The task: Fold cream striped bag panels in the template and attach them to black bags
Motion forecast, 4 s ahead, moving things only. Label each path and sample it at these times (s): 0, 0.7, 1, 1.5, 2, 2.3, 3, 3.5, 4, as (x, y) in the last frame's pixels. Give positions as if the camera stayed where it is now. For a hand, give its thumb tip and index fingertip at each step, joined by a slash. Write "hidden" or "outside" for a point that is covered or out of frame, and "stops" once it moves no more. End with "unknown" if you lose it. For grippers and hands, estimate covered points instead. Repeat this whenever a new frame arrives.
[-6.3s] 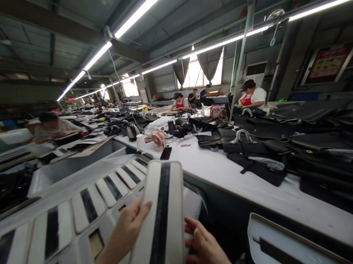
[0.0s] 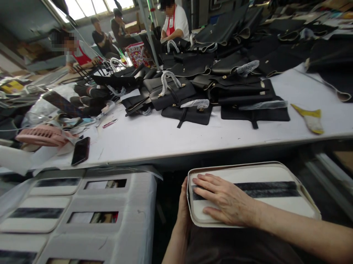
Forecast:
pale slotted template tray with cream rim: (252, 194) (264, 189) (265, 189) (271, 189) (273, 186) (280, 185) (280, 183) (280, 177) (272, 176)
cream bag panel with black stripe: (253, 191) (258, 189) (259, 189) stops
left hand: (185, 182)/(194, 179) (186, 191)/(197, 186) (187, 190)/(199, 187) (192, 197)/(194, 195) (193, 193)/(196, 204) (191, 191)/(194, 201) (192, 190)/(192, 193) (195, 189)/(191, 192) (197, 188)/(191, 190)

